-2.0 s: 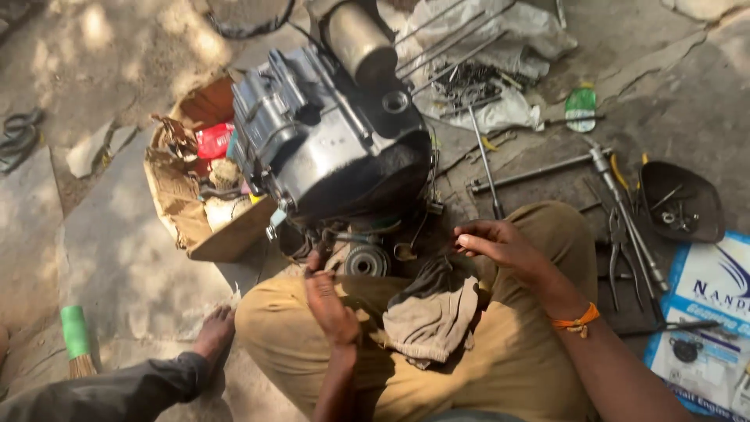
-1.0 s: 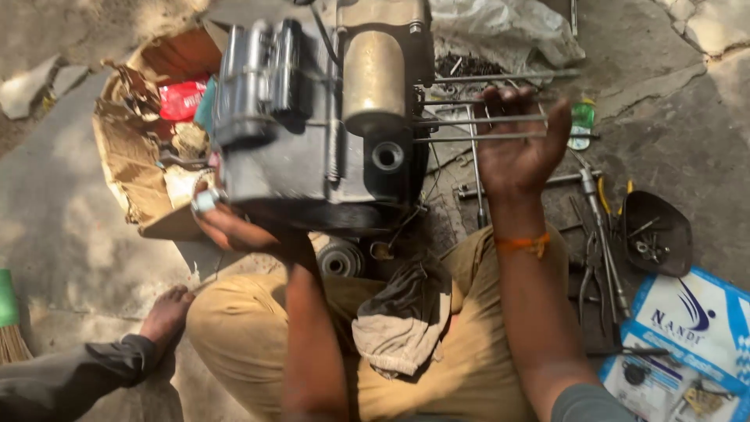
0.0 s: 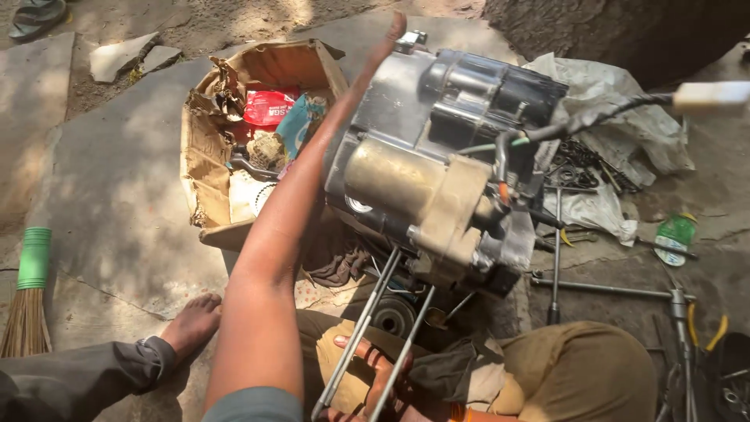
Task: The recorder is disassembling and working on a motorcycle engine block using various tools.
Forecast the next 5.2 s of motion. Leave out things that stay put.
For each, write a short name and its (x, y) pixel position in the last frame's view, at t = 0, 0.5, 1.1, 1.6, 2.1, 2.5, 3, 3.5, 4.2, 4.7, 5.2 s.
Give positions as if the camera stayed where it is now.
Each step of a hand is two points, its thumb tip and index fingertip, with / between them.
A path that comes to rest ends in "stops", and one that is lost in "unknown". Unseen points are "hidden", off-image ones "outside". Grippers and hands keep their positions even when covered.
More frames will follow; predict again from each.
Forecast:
motorcycle engine block: (439, 164) (437, 148) (429, 153) (434, 164) (428, 151) (435, 159) (437, 144) (442, 147) (454, 127) (448, 134) (437, 147)
metal timing chain: hidden hidden hidden hidden hidden hidden (400, 219) (384, 215) (397, 211) stops
left hand: (392, 16)/(423, 50) (336, 91)/(367, 95) (304, 200)/(315, 187) (427, 258)/(358, 212) (443, 256)/(356, 208) (436, 254)/(347, 191) (419, 245)/(367, 168) (388, 223)/(375, 211) (388, 233)/(377, 202) (393, 237)/(386, 226) (398, 231)/(394, 221)

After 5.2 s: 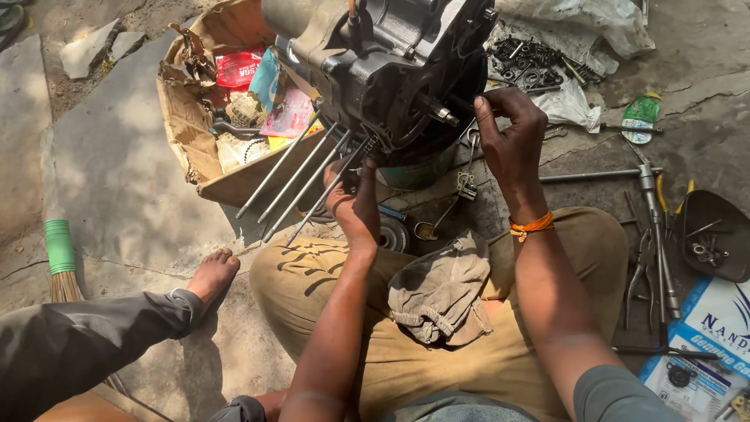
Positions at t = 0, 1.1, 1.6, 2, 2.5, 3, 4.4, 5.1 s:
motorcycle engine block: (381, 59) (389, 34) (391, 31) (377, 37) (352, 49) (377, 54) (377, 52) (387, 46)
metal timing chain: (368, 148) (385, 141) (361, 178) (358, 209) (358, 210) (350, 211) (345, 219) (349, 204)
left hand: (373, 164)/(369, 157) (384, 162)/(387, 158) (356, 234)/(342, 200) (359, 269)/(354, 261) (366, 273)/(355, 262) (341, 277)/(332, 253) (322, 293)/(323, 295) (312, 293)/(317, 295)
right hand: (478, 98)/(479, 102) (457, 98)/(452, 119) (472, 100)/(460, 121) (450, 109)/(456, 100) (428, 132)/(430, 101) (452, 120)/(459, 117) (455, 94)/(453, 114) (452, 88)/(445, 110)

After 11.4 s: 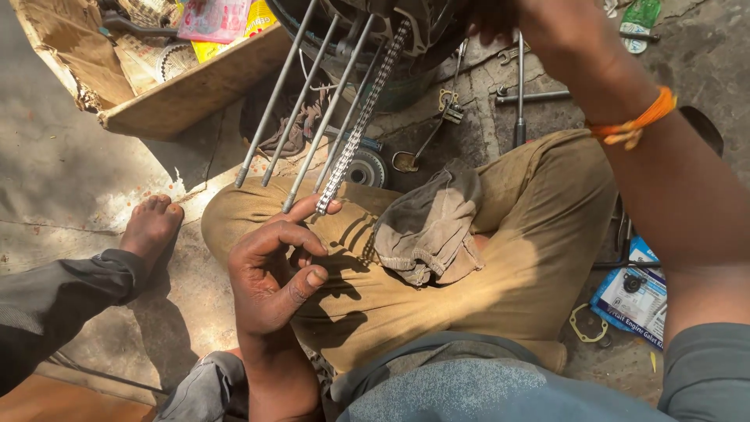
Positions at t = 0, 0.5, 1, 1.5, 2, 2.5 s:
motorcycle engine block: (381, 9) (379, 19) (362, 7) outside outside outside
metal timing chain: (362, 121) (359, 124) (351, 126) (344, 137) (340, 136) (338, 137)
left hand: (323, 273)/(318, 253) (322, 274)/(315, 255) (316, 272)/(310, 256) (309, 279)/(308, 260) (313, 282)/(309, 266) (311, 295)/(307, 278)
right hand: outside/(469, 14) outside/(484, 24) outside outside (466, 4)/outside outside

